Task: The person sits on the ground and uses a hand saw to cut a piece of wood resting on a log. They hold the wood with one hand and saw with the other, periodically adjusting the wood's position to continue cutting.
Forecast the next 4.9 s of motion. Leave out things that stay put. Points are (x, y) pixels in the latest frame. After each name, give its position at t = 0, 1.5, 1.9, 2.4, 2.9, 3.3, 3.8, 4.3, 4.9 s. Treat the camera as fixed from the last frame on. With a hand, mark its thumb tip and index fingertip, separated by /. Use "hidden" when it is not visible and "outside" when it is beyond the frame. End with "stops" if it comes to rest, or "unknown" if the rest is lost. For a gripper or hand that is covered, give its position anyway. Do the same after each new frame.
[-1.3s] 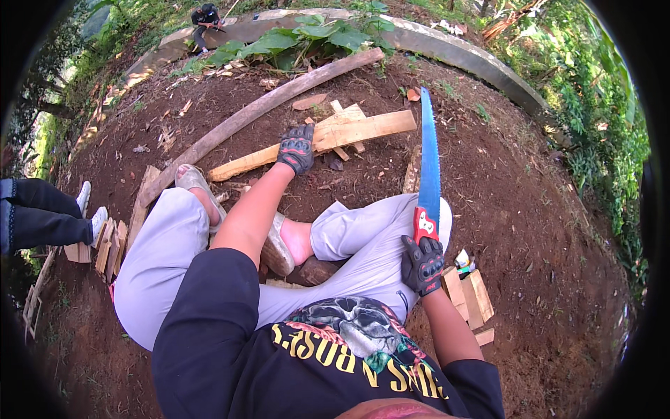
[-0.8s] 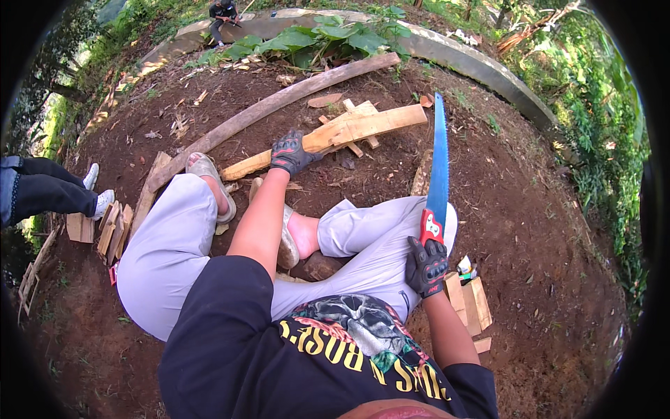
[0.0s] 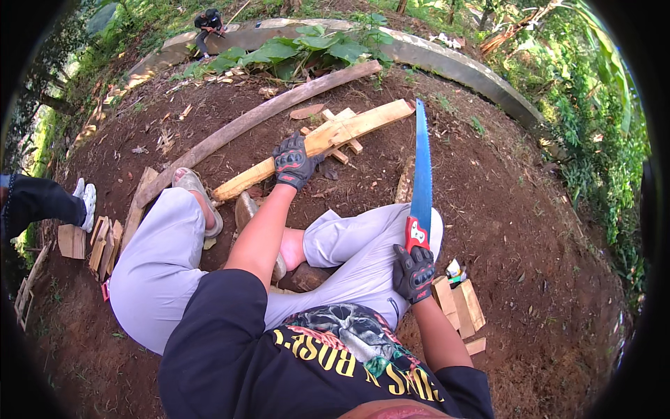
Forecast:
hand saw with red handle: (422, 194) (467, 241) (463, 244) (463, 241) (461, 246) (459, 243) (467, 236) (505, 161) (429, 119)
light wooden plank: (317, 144) (313, 135) (308, 138) (303, 142) (324, 139) (331, 133) (321, 145) (319, 149) (286, 142)
left hand: (322, 158)/(301, 135) (297, 167)/(288, 132) unknown
right hand: (398, 263)/(396, 246) (425, 274)/(438, 261) (424, 277)/(434, 264) (425, 277)/(433, 263) (424, 279)/(431, 267) (422, 280)/(428, 266) (432, 273)/(436, 267) (534, 189)/(541, 178) (473, 136)/(478, 126)

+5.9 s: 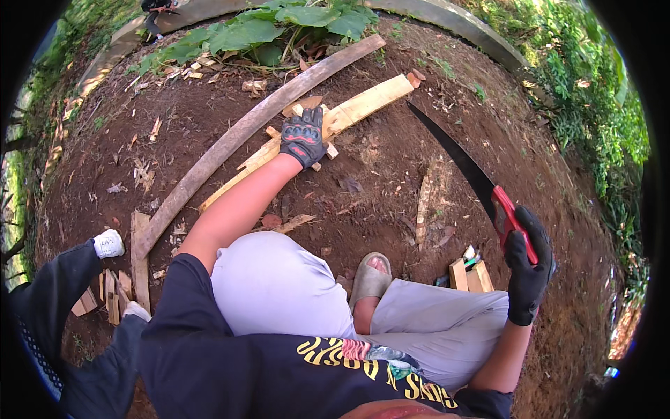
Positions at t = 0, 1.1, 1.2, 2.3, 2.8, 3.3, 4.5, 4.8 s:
hand saw with red handle: (482, 185) (352, 160) (353, 160) (390, 195) (381, 187) (373, 180) (361, 169) (388, 164)
light wooden plank: (309, 133) (300, 172) stops
left hand: (325, 145)/(316, 109) (338, 178)/(321, 141) (338, 179)/(322, 146) (343, 177)/(325, 146) (342, 177)/(325, 152) (341, 178)/(325, 147) (338, 177)/(327, 151) (340, 176)/(326, 144)
right hand: (515, 234)/(520, 214) (378, 191)/(387, 173) (381, 192)/(388, 175) (425, 238)/(430, 218) (415, 224)/(418, 206) (404, 220)/(408, 205) (382, 211)/(390, 187) (418, 208)/(426, 183)

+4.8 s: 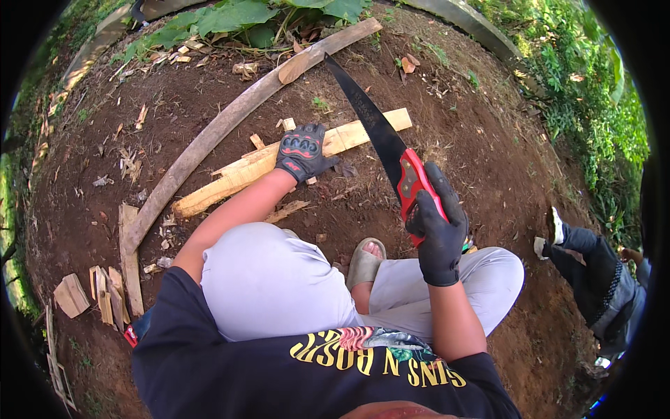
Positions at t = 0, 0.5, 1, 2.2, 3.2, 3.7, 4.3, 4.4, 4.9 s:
hand saw with red handle: (389, 149) (386, 163) (365, 118) (389, 186) (425, 169) (398, 185) (379, 183) (382, 182) (379, 178)
light wooden plank: (294, 157) (299, 153) (293, 152) (291, 153) (301, 164) (302, 160) (279, 158) (273, 162) (271, 161)
left hand: (335, 161)/(321, 128) (334, 141)/(328, 123) (332, 140)/(329, 133) (336, 138)/(330, 134) (344, 165)/(332, 128) (329, 167)/(320, 134) (285, 172)/(271, 140) (280, 175)/(261, 146) (280, 183)/(249, 149)
right hand: (421, 195)/(428, 169) (412, 217)/(421, 190) (390, 160)/(400, 136) (426, 237)/(427, 217) (459, 228)/(463, 203) (434, 237)/(435, 211) (424, 241)/(427, 210) (426, 239)/(427, 208) (427, 235)/(427, 204)

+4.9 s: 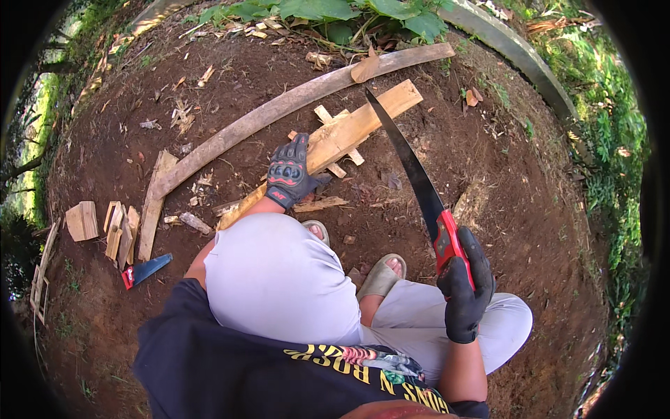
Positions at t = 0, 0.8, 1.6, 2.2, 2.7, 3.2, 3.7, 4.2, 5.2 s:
hand saw with red handle: (425, 192) (419, 180) (354, 110) (366, 145) (379, 172) (370, 161) (367, 157) (363, 140) (419, 176)
light wooden plank: (322, 152) (306, 140) (304, 139) (307, 140) (310, 139) (309, 136) (312, 137) (315, 136) (364, 123)
left hand: (325, 176)/(305, 134) (351, 152)/(334, 110) (354, 148)/(338, 117) (351, 146)/(337, 118) (349, 146)/(335, 119) (348, 146)/(334, 119) (348, 146)/(334, 118) (347, 146)/(333, 117) (399, 141)/(384, 110)
right hand: (457, 259)/(463, 230) (450, 245)/(456, 219) (376, 142)/(382, 124) (387, 192)/(394, 172) (398, 218)/(404, 197) (385, 211)/(391, 190) (386, 214)/(392, 192) (381, 191)/(388, 171) (426, 233)/(435, 215)

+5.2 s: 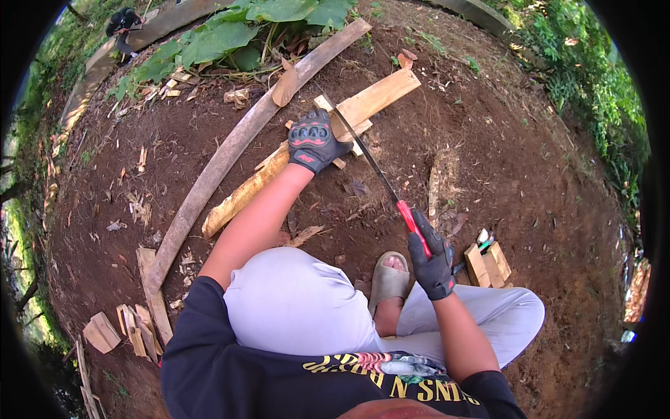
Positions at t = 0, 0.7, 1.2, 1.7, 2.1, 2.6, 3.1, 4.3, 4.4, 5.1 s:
hand saw with red handle: (383, 178) (373, 156) (377, 163) (382, 173) (361, 135) (352, 122) (350, 119) (358, 126) (363, 134) (385, 184)
left hand: (350, 146)/(324, 120) (349, 147)/(325, 120) (348, 146)/(325, 120) (347, 147)/(325, 121) (348, 144)/(327, 120) (350, 151)/(329, 121) (338, 153)/(319, 119) (335, 149)/(322, 121) stops
right hand: (410, 233)/(413, 211) (400, 204)/(403, 183) (405, 208)/(406, 187) (406, 214)/(407, 191) (391, 183)/(392, 163) (380, 165)/(381, 146) (375, 164)/(386, 138) (393, 181)/(397, 158) (395, 190)/(399, 167) (408, 235)/(410, 211)

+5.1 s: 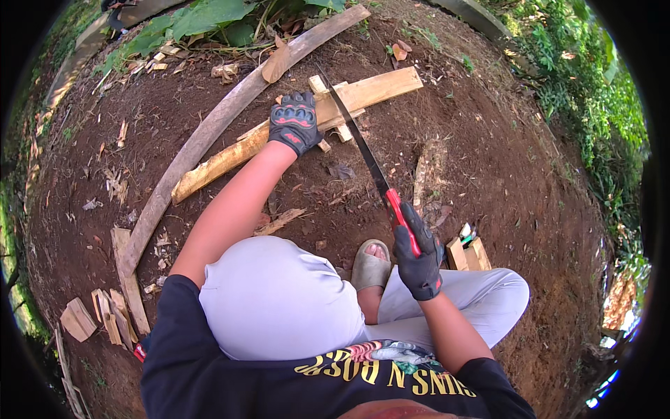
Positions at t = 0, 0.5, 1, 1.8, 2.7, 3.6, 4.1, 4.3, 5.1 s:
hand saw with red handle: (374, 168) (371, 162) (358, 139) (337, 77) (354, 124) (359, 141) (360, 141) (336, 87) (364, 143)
right hand: (396, 222)/(398, 197) (383, 213)/(386, 188) (369, 193)/(373, 169) (357, 137)/(362, 116) (376, 180)/(380, 158) (378, 189)/(381, 169) (383, 189)/(386, 170) (364, 141)/(367, 123) (385, 191)/(389, 169)

